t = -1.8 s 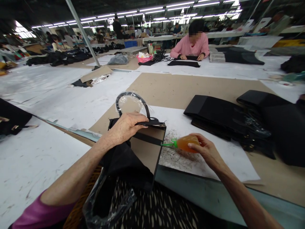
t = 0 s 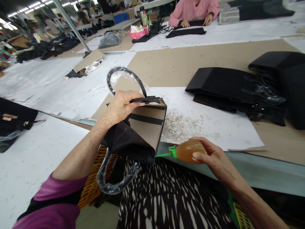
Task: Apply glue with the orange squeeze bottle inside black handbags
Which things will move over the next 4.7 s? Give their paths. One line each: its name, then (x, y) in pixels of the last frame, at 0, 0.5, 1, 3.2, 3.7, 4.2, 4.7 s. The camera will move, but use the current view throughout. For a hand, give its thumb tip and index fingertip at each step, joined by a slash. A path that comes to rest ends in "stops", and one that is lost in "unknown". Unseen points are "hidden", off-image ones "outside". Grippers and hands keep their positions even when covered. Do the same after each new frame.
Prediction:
orange squeeze glue bottle with green nozzle: (190, 151) (189, 158) (185, 135) (289, 112) outside (251, 34) (207, 44)
black handbag with plastic-wrapped handles: (135, 132) (134, 132) (133, 132) (132, 99) (142, 104) (156, 115) (162, 115)
left hand: (142, 104)/(146, 101) (142, 104)/(146, 102) (142, 102)/(144, 101) (180, 105)/(173, 104) (151, 94)/(152, 101) (128, 96)/(130, 92) (144, 92)/(133, 91)
right hand: (193, 153)/(190, 143) (192, 160)/(190, 148) (181, 141)/(186, 127) outside/(288, 103) outside (268, 31)/(227, 29) (224, 34)/(201, 33)

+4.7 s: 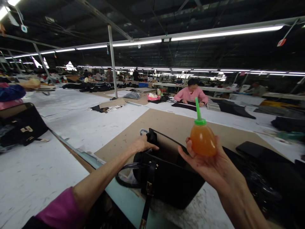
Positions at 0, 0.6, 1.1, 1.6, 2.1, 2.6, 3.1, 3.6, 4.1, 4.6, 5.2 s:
orange squeeze glue bottle with green nozzle: (203, 139) (202, 137) (200, 137) (201, 140) (221, 150) (235, 168) (222, 163) (211, 158) (210, 160) (210, 160) (206, 168)
black handbag with plastic-wrapped handles: (169, 175) (171, 173) (169, 170) (170, 169) (176, 168) (153, 153) (143, 172) (144, 173) (144, 175) (143, 176) (143, 178)
left hand: (157, 148)/(148, 143) (146, 143)/(148, 139) (159, 143)/(149, 142) (153, 139)/(151, 142) (157, 131)/(156, 128) (164, 120)/(163, 121) (163, 142)/(163, 142) (165, 146)/(166, 146) stops
right hand: (211, 138)/(199, 134) (209, 135)/(199, 131) (209, 134)/(197, 131) (210, 136)/(197, 133) (230, 148)/(213, 140) (246, 162)/(225, 156) (226, 165)/(221, 152) (211, 165)/(214, 150) (208, 168)/(211, 152) (209, 166)/(212, 152) (206, 174)/(207, 159)

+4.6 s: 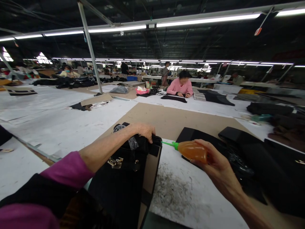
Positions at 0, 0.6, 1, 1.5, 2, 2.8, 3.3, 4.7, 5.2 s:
orange squeeze glue bottle with green nozzle: (193, 151) (189, 160) (189, 175) (186, 194) (184, 206) (179, 170) (174, 164) (174, 182) (173, 183)
black handbag with plastic-wrapped handles: (127, 176) (127, 179) (128, 179) (128, 177) (128, 172) (127, 156) (124, 160) (116, 184) (117, 185)
left hand: (151, 143)/(152, 142) (150, 143)/(151, 142) (150, 144)/(151, 143) (150, 145)/(151, 144) (147, 141)/(149, 140) (141, 141)/(142, 141) (136, 152)/(140, 151) (127, 175)/(135, 167) (127, 175)/(136, 168)
right hand: (192, 158)/(195, 143) (189, 167)/(191, 151) (188, 180)/(189, 163) (186, 202)/(186, 180) (187, 217)/(183, 189) (180, 172)/(182, 161) (174, 168)/(177, 157) (175, 182)/(175, 172) (175, 184)/(174, 174)

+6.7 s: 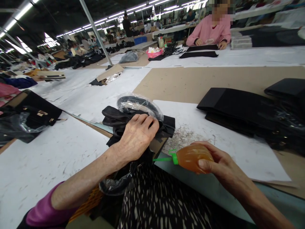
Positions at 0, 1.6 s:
orange squeeze glue bottle with green nozzle: (193, 158) (196, 150)
right hand: (198, 160)/(191, 146) (197, 153)/(198, 140)

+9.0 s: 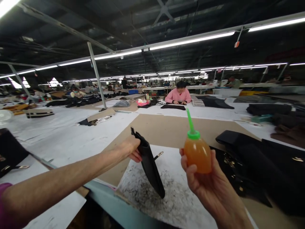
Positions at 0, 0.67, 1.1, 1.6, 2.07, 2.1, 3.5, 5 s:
orange squeeze glue bottle with green nozzle: (197, 154) (191, 154) (169, 137) (164, 137) (165, 136) (165, 136) (160, 135) (176, 147)
black handbag with plastic-wrapped handles: (150, 164) (152, 167) (153, 169) (138, 174) (136, 168) (136, 168) (130, 169) (137, 169)
right hand: (204, 152)/(188, 145) (195, 154)/(182, 148) (180, 132)/(164, 132) (172, 133)/(161, 133) (170, 129)/(165, 128) (170, 129)/(165, 128) (164, 128)/(163, 126) (184, 137)/(176, 136)

